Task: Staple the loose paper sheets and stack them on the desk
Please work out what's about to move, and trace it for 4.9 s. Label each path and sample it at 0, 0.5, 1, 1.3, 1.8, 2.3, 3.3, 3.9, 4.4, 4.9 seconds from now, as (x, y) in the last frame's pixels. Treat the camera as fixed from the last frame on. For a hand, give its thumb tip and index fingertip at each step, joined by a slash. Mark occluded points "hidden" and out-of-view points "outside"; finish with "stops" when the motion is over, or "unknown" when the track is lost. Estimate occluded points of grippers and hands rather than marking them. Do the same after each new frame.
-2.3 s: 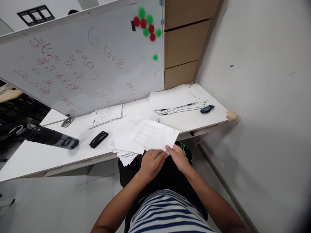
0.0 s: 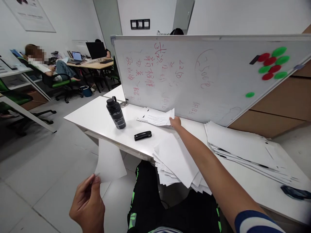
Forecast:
paper sheets printed with a table: (109, 161) (119, 160) (193, 166) (198, 175) (203, 177) (197, 150) (232, 166) (227, 165) (173, 136) (165, 136)
paper sheets printed with lines of text: (164, 111) (159, 116) stops
left hand: (99, 177)/(92, 175) (111, 174)/(105, 170) (202, 196)/(219, 195) (211, 210)/(225, 209) (189, 179)/(188, 164) (182, 149)/(178, 142) (161, 148)/(157, 142) (165, 155)/(162, 152) (149, 135)/(146, 129) (148, 134)/(145, 129)

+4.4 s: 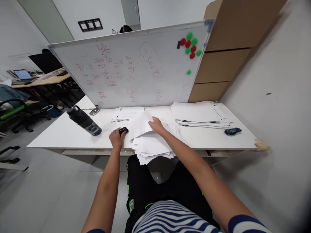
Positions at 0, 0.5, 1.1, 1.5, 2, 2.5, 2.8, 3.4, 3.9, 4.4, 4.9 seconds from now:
black stapler: (123, 131) (121, 130) (123, 131) (122, 133) (120, 132) (121, 131) (123, 132) (124, 133) (125, 131) (115, 134) (116, 135)
paper sheets printed with a table: (141, 124) (138, 127) (137, 130) (137, 130) (136, 130) (136, 130) (137, 131) (137, 131) (135, 130) (135, 131) (135, 133)
left hand: (124, 132)/(120, 128) (123, 131)/(119, 128) (125, 132)/(121, 128) (124, 134)/(122, 130) (122, 132)/(120, 129) (123, 133)/(120, 129) (125, 134)/(123, 130) (124, 131)/(124, 131) (127, 120)/(126, 123) (128, 123)/(126, 124) (129, 123)/(125, 123)
right hand: (150, 123)/(148, 121) (147, 126)/(145, 124) (145, 127)/(147, 126) (145, 127)/(146, 127) (145, 125)/(147, 127) (144, 125)/(147, 127) (144, 126)/(147, 127) (143, 125)/(146, 127) (143, 124)/(148, 127) (144, 125)/(148, 127) (143, 127)/(148, 129)

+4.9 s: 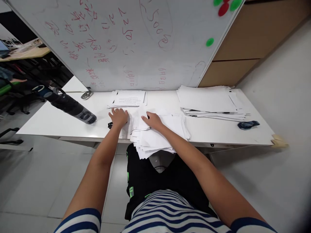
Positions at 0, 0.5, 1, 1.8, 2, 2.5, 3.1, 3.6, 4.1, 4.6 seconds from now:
black stapler: (112, 124) (119, 122) (120, 122) (122, 119) (121, 118) (115, 116) (108, 115) stops
paper sheets printed with a table: (134, 122) (131, 120) (133, 118) (156, 127) stops
left hand: (126, 111)/(122, 110) (110, 111)/(114, 111) (121, 121)/(118, 119) (124, 121)/(119, 118) (122, 120)/(118, 117) (116, 118)/(111, 115) (134, 107)/(133, 100) (135, 102)/(134, 101) (140, 102)/(134, 100) (135, 99)/(133, 102)
right hand: (142, 117)/(149, 119) (142, 115)/(150, 118) (140, 113)/(142, 117) (185, 119)/(189, 125) (192, 120)/(193, 123) stops

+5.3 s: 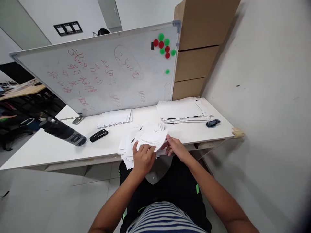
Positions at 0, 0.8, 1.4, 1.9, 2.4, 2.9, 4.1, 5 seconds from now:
paper sheets printed with lines of text: (150, 138) (149, 142) (140, 123) (143, 130) (144, 132) (149, 145) (156, 158) (156, 156)
left hand: (153, 152)/(158, 148) (131, 141)/(125, 134) (130, 133)/(130, 132) (135, 137)/(134, 135) (135, 137)/(135, 137) (135, 146)/(136, 146) (137, 148)/(133, 137) (109, 135)/(108, 131)
right hand: (167, 135)/(162, 142) (167, 139)/(163, 137) (150, 126)/(152, 121) (151, 130)/(152, 127) (151, 132)/(152, 129) (157, 141)/(158, 136) (164, 156)/(164, 151) (165, 156)/(165, 152)

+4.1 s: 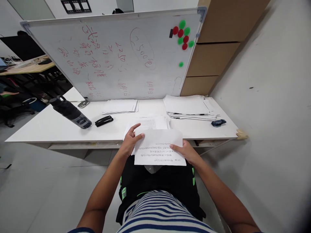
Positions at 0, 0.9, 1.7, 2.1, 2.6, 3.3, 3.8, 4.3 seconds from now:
paper sheets printed with lines of text: (159, 147) (159, 145) (119, 115) (120, 113) (123, 121) (124, 117) (122, 120) (121, 121)
left hand: (144, 134)/(140, 124) (116, 119)/(115, 116) (104, 121)/(99, 118) (103, 121)/(99, 119) (105, 122)/(102, 119) (104, 121)/(100, 119) (106, 121)/(102, 119) (106, 122)/(102, 118)
right hand: (170, 145)/(169, 141) (170, 145)/(170, 142) (131, 117)/(132, 113) (128, 113)/(129, 111) (129, 116)/(129, 115) (132, 113)/(133, 112) (130, 116)/(131, 116) (129, 117)/(130, 117)

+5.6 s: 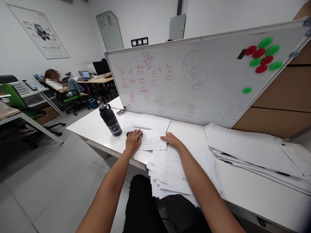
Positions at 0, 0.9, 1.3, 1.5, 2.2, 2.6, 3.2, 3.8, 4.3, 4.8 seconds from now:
paper sheets printed with lines of text: (153, 140) (154, 139) (153, 138) (159, 136) outside (234, 189) (184, 153) stops
left hand: (139, 138)/(143, 131) (138, 137)/(142, 131) (136, 133)/(136, 128) (135, 131)/(132, 126) (178, 185)/(192, 170) (181, 181)/(192, 165) (138, 207)/(143, 193) (165, 129)/(162, 122) (163, 128)/(160, 124) (155, 129)/(154, 121)
right hand: (160, 139)/(162, 139) (161, 139)/(162, 138) (162, 135)/(163, 134) (166, 131)/(165, 129) outside (263, 220)/(249, 202) (211, 157)/(222, 148) (237, 166)/(240, 161) (239, 162)/(259, 160) (238, 163)/(256, 160)

